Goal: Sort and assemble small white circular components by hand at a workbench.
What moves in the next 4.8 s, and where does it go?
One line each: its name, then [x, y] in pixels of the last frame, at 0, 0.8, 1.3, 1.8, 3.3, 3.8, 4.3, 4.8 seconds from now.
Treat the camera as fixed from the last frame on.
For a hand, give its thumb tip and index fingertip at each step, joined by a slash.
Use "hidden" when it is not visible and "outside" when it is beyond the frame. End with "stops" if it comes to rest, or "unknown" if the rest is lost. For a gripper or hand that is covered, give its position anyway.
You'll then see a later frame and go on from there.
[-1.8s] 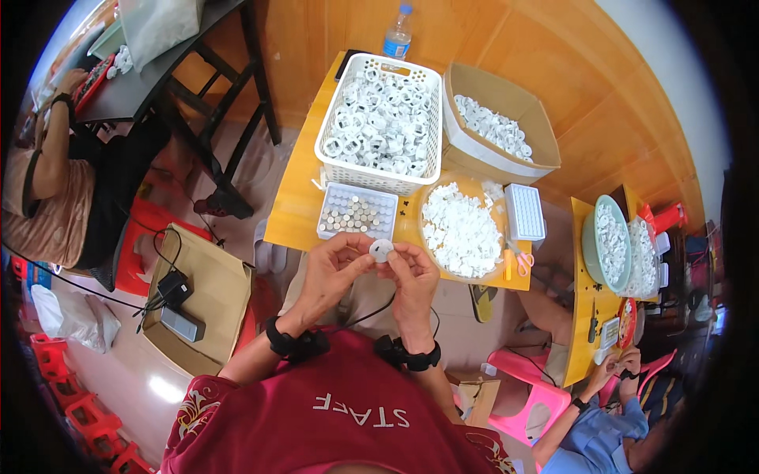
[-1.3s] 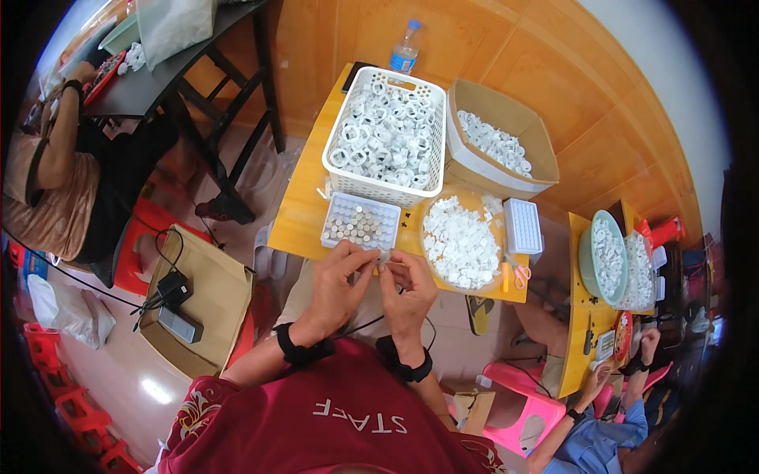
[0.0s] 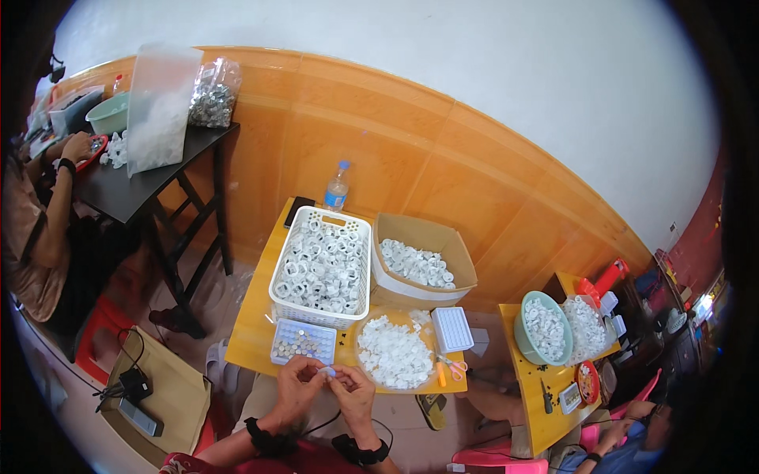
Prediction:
white round plastic housing: hidden hidden hidden hidden hidden hidden [362, 276] [339, 312]
left hand: [324, 375]/[323, 369] [291, 360]/[284, 344] [240, 339]/[237, 332] [242, 343]/[238, 334] [245, 338]/[242, 331] [136, 397]/[99, 209] [237, 329]/[256, 146] [252, 310]/[264, 297]
right hand: [327, 378]/[331, 367] [410, 325]/[413, 320] [378, 262]/[378, 253] [304, 291]/[298, 277] [331, 284]/[325, 271] [358, 280]/[348, 268] [362, 288]/[358, 277] [352, 312]/[342, 299]

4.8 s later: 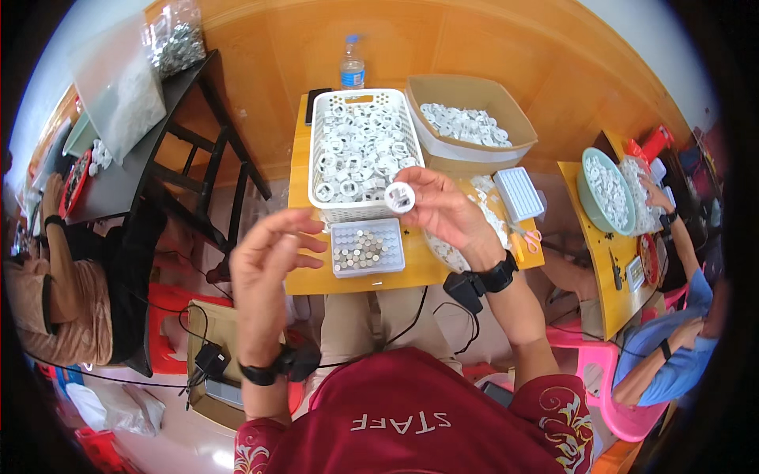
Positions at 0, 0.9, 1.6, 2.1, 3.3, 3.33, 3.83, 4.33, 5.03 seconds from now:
white round plastic housing: [400, 198] [393, 283] [344, 274] [352, 274] [383, 279] [384, 280] [351, 276] [345, 274] [383, 277]
left hand: [292, 233]/[303, 211] [392, 280]/[390, 269] [335, 279]/[339, 264] [339, 276]/[348, 261] [373, 279]/[380, 267] [373, 279]/[380, 267] [335, 275]/[347, 264] [330, 274]/[341, 263] [369, 276]/[378, 264]
right hand: [416, 194]/[400, 181] [402, 280]/[397, 272] [404, 259]/[402, 257] [388, 250]/[389, 246] [395, 281]/[395, 275] [394, 281]/[394, 275] [401, 241]/[400, 234] [385, 234]/[382, 232] [396, 280]/[392, 275]

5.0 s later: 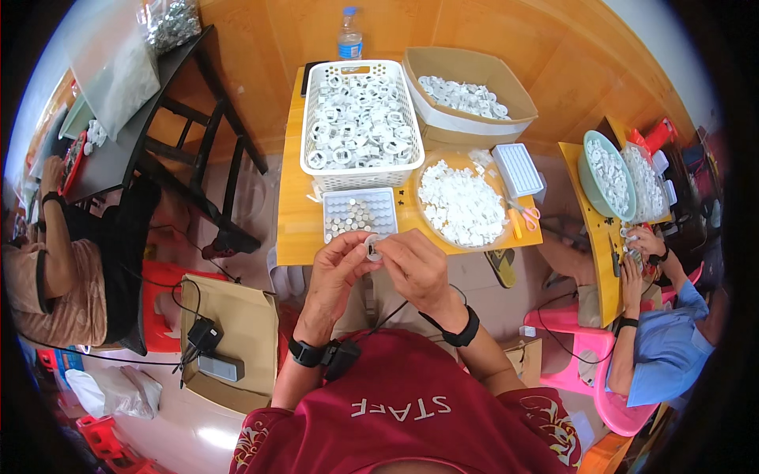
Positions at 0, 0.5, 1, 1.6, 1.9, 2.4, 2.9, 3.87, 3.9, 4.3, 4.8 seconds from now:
white round plastic housing: [374, 248] [383, 249] [389, 251] [389, 266] [376, 262] [380, 264] [378, 266] [379, 263] [379, 263] [381, 266] [383, 269]
small white plastic cover: hidden hidden hidden hidden hidden [492, 230] [464, 220] [406, 252] [405, 254] [384, 267] [384, 271]
left hand: [360, 246]/[369, 235] [373, 247]/[380, 237] [381, 251]/[388, 240] [380, 263]/[387, 254] [367, 260]/[374, 251] [368, 263]/[377, 253] [366, 263]/[374, 253] [365, 260]/[375, 250] [365, 260]/[375, 250] [367, 260]/[378, 251] [372, 263]/[382, 252]
right hand: [387, 252]/[383, 245] [396, 251]/[395, 244] [397, 252]/[399, 245] [436, 240]/[437, 233] [500, 229]/[499, 219] [491, 220]/[492, 212] [468, 220]/[460, 210] [415, 250]/[411, 241] [413, 252]/[409, 242] [394, 268]/[386, 261] [393, 267]/[387, 260]

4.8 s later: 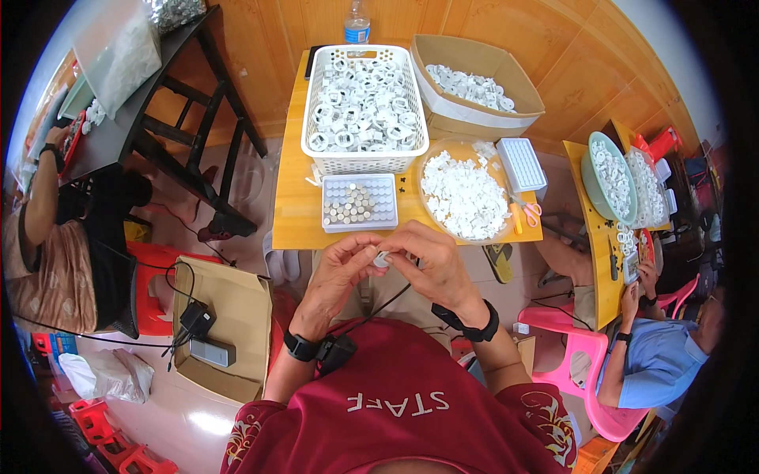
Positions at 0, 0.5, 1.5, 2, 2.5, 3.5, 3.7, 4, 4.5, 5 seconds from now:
white round plastic housing: [382, 257] [385, 252] [386, 244] [391, 245] [382, 240] hidden hidden hidden hidden hidden
white round plastic housing: hidden hidden hidden hidden hidden hidden hidden [405, 127] [380, 197] [369, 262]
left hand: [371, 250]/[381, 240] [381, 249]/[381, 241] [379, 249]/[386, 232] [379, 254]/[388, 234] [374, 244]/[378, 229] [344, 243]/[350, 234] [341, 242]/[348, 233] [346, 243]/[353, 236] [352, 237]/[360, 226] [353, 252]/[368, 244]
right hand: [392, 256]/[386, 247] [392, 255]/[396, 245] [395, 241]/[394, 234] [396, 246]/[395, 237] [394, 244]/[392, 233] [417, 123]/[421, 112] [398, 140]/[403, 127] [407, 137]/[405, 117] [389, 211]/[389, 175] [382, 266]/[370, 241]

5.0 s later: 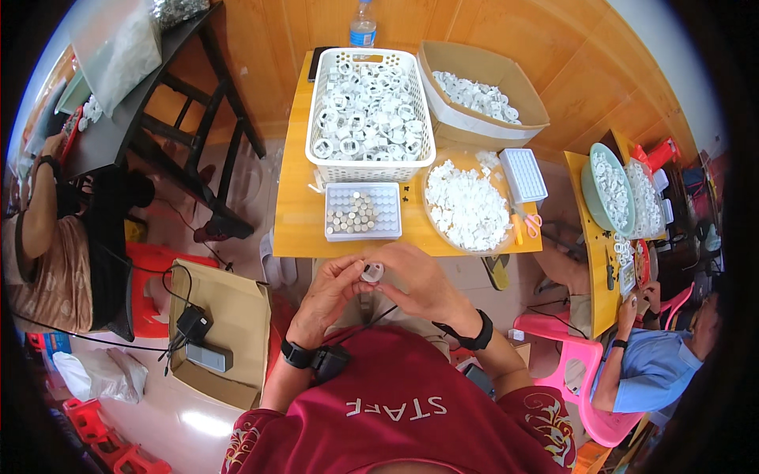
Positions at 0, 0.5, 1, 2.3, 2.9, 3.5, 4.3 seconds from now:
white round plastic housing: [372, 273] [347, 255] [356, 252] [357, 256] [359, 256] [361, 255] [370, 259]
left hand: [356, 262]/[371, 254] [331, 254]/[346, 242] [342, 253]/[352, 238] [346, 259]/[353, 245] unknown
right hand: [386, 277]/[375, 253] [384, 213]/[382, 209] [385, 237]/[385, 231] [382, 229]/[384, 224] [374, 217]/[376, 215] [374, 257]/[371, 251] [382, 261]/[378, 254]

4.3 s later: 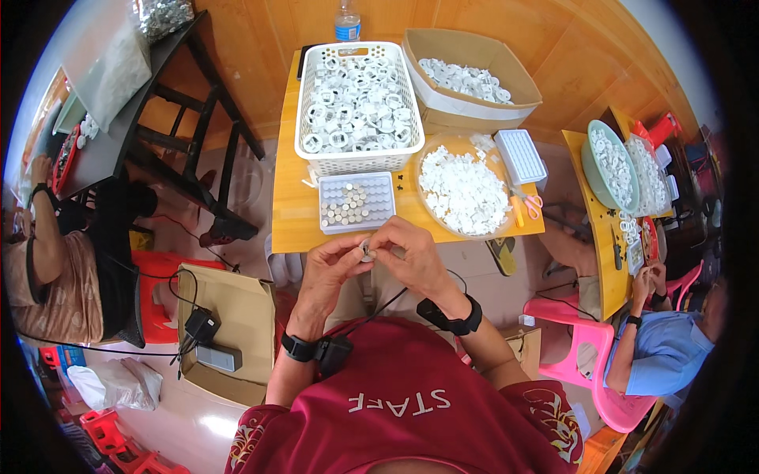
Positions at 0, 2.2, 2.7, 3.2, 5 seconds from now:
small white plastic cover: hidden hidden [457, 208] [463, 190] [372, 258]
right hand: [378, 251]/[374, 244] [461, 212]/[461, 204] [458, 212]/[459, 205] [463, 197]/[462, 188] [387, 255]/[381, 246]

